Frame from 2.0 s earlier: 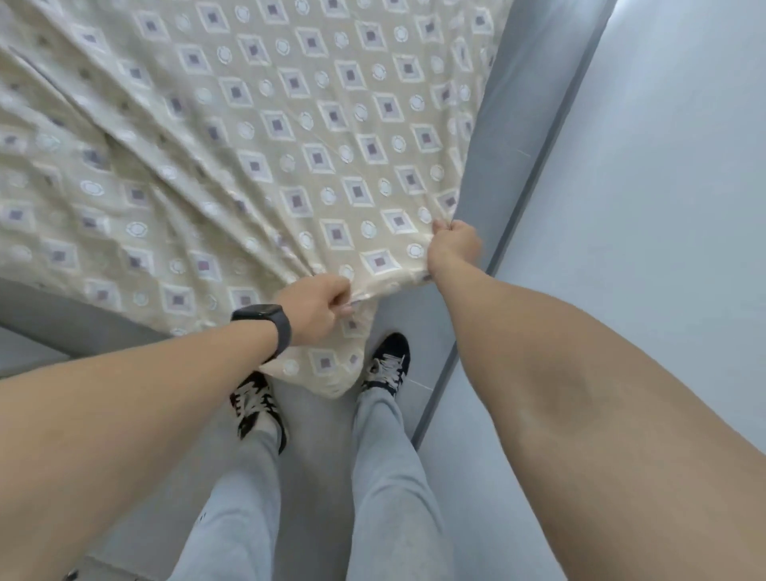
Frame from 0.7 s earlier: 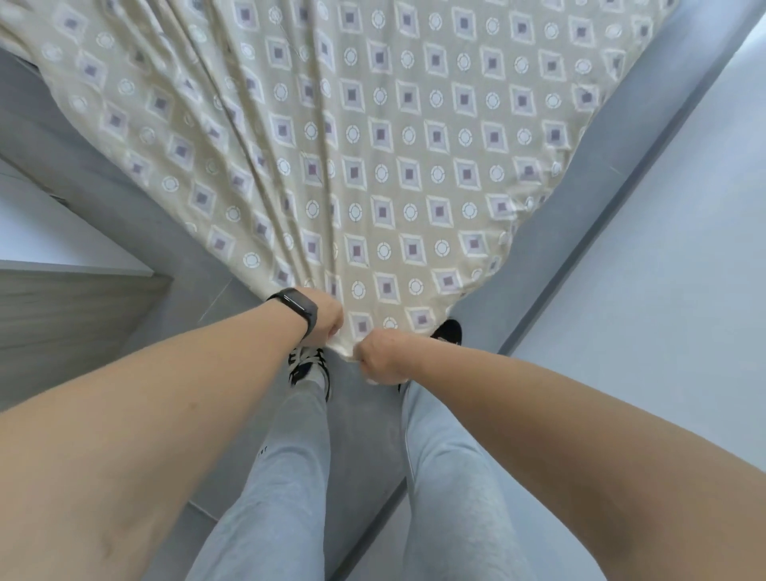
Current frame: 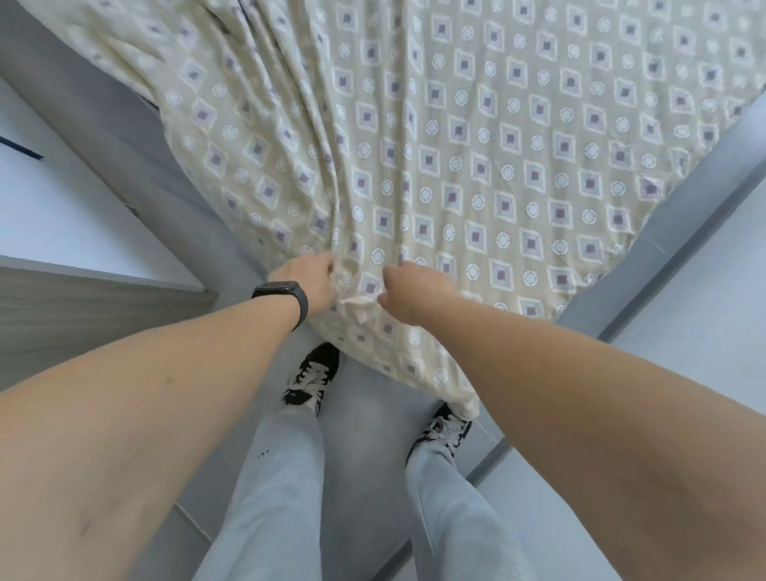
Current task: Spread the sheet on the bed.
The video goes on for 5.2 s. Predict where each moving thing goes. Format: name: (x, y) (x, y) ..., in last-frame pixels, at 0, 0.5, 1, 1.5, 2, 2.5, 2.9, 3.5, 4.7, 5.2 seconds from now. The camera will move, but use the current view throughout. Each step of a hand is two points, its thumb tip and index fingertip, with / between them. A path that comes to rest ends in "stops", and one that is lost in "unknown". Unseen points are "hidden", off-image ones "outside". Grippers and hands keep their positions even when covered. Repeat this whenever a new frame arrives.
beige diamond-patterned bed sheet: (419, 144) (372, 121) (357, 83) (302, 12) outside outside outside outside (203, 45) (219, 48)
left hand: (322, 277)/(329, 274) (235, 195)/(251, 189) (220, 246)/(232, 251) (171, 131)/(175, 117) (119, 72)/(132, 83) (100, 75)/(109, 91) (74, 126)/(50, 124) (173, 137)/(181, 151) (149, 142)/(171, 157) unknown
right hand: (387, 287)/(394, 285) (308, 248)/(305, 247) (290, 279)/(291, 283) (238, 129)/(233, 117) (161, 30)/(157, 25) outside/(125, 1) (108, 26)/(93, 3) (121, 31)/(112, 18) (78, 107)/(84, 98) (65, 74)/(68, 82)

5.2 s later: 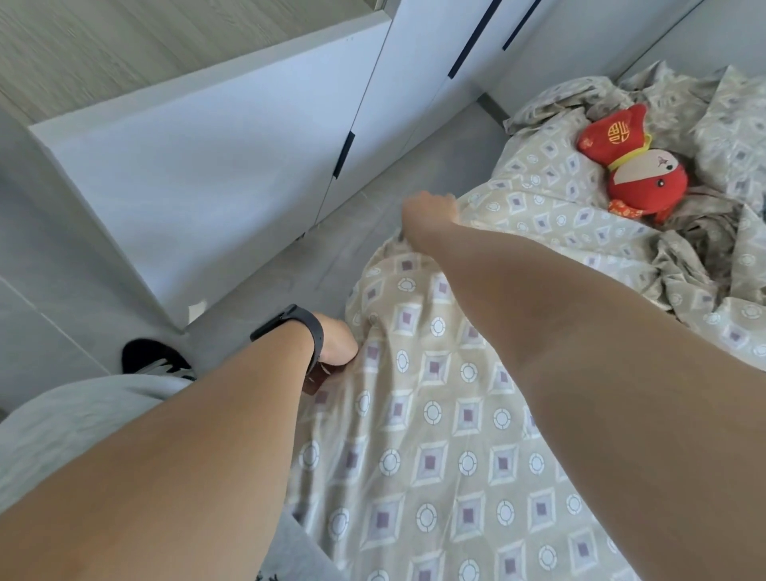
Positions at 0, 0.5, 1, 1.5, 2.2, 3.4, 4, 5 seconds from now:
beige diamond-patterned bed sheet: (479, 383) (498, 365) (612, 394) (609, 405) outside outside outside outside
right hand: (419, 222)/(412, 220) (403, 223)/(397, 202) (417, 307)/(425, 278) (416, 326)/(435, 301) (434, 445)/(448, 416) unknown

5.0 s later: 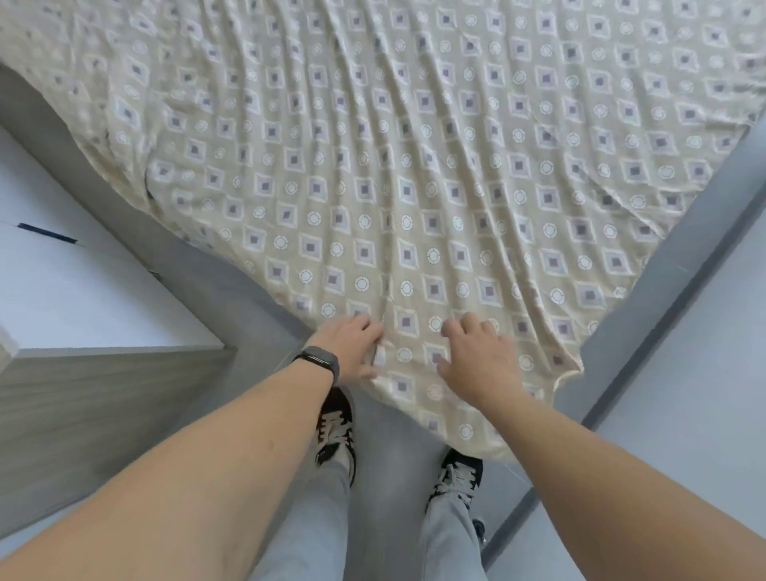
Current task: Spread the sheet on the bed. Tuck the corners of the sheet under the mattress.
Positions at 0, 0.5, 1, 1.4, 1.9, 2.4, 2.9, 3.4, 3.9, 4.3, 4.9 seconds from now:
beige diamond-patterned bed sheet: (419, 180) (364, 153) (370, 150) (381, 139) (445, 21) stops
left hand: (377, 370)/(376, 340) (318, 337)/(333, 337) (371, 360)/(375, 364) (404, 386)/(392, 388) (89, 117)/(102, 162) outside outside outside outside outside outside
right hand: (441, 355)/(448, 334) (393, 376)/(388, 374) (427, 392)/(418, 400) (452, 404)/(444, 402) (188, 94)/(224, 140) outside unknown

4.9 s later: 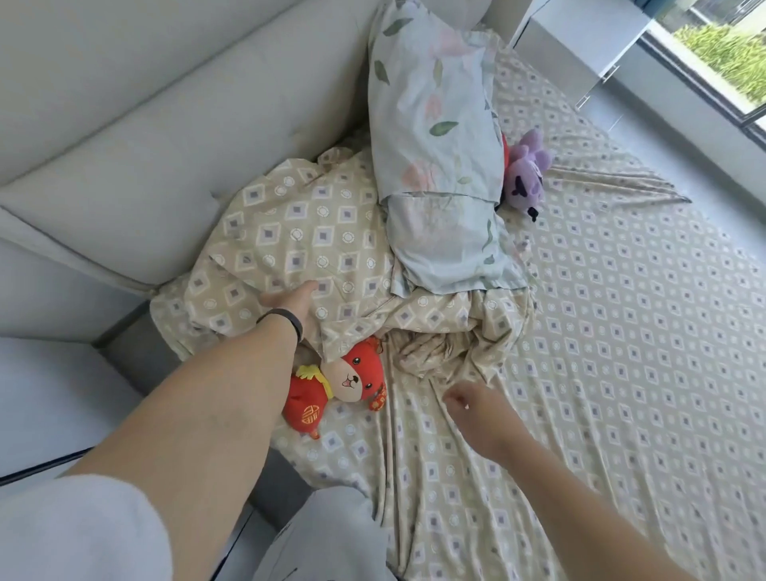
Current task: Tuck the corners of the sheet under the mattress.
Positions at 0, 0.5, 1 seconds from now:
beige patterned duvet cover: (329, 270) (332, 268) (351, 265)
left hand: (316, 280)/(282, 300) (332, 279)/(299, 295) (371, 208)/(375, 216)
right hand: (456, 397)/(448, 405) (476, 398)/(465, 399) (456, 378)/(447, 380)

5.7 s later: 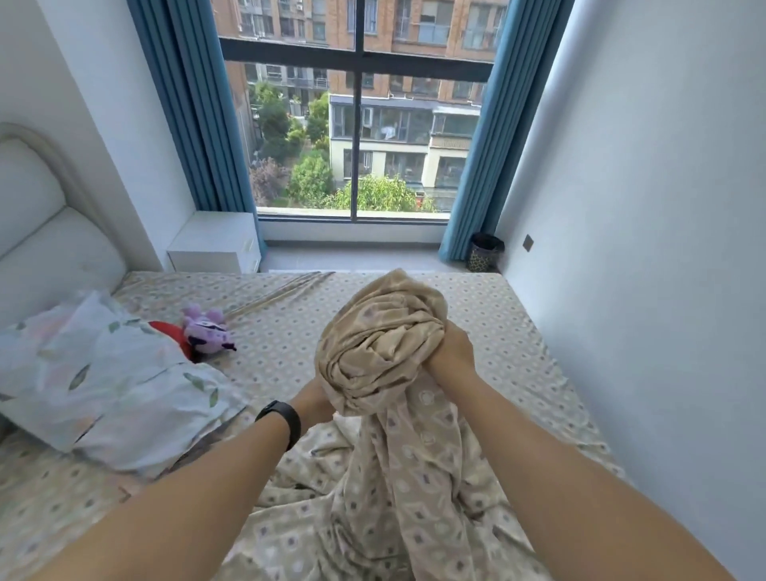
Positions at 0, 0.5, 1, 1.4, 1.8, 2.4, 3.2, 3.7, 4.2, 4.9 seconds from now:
beige patterned duvet cover: (383, 419) (391, 482) (512, 487) (601, 532) (720, 553) outside outside outside (662, 340) (669, 347)
right hand: (413, 333)/(418, 337) (405, 386)/(393, 390) (550, 405)/(547, 407) (622, 459)/(607, 376) (689, 453)/(682, 434) outside (737, 413)/(693, 377) (693, 213)/(685, 192) (624, 291)/(609, 295) (605, 287)/(605, 290)

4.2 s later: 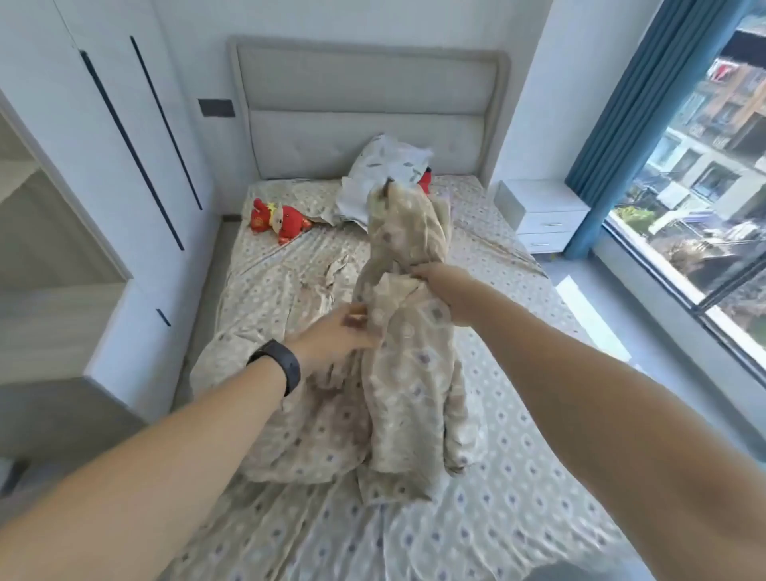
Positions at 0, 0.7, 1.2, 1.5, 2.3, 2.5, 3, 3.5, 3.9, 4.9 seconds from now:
beige patterned duvet cover: (377, 371) (372, 388) (418, 369) (435, 383) (482, 373) (453, 382) (483, 387) (478, 380) (471, 386) (475, 391)
left hand: (380, 337)/(378, 318) (322, 298)/(338, 301) (347, 267)/(358, 287) (399, 261)/(399, 282) (426, 325)/(430, 344) (426, 261)/(433, 266) (509, 366)/(487, 311) (463, 281)/(462, 303) (489, 244)/(478, 246) (487, 302)/(477, 295)
right hand: (405, 274)/(410, 280) (446, 308)/(442, 310) (496, 234)/(487, 230) (435, 424)/(416, 380) (560, 161)/(526, 180) (470, 292)/(444, 308) (529, 198)/(545, 192) (534, 203)/(521, 186) (477, 298)/(464, 288) (478, 284)/(466, 284)

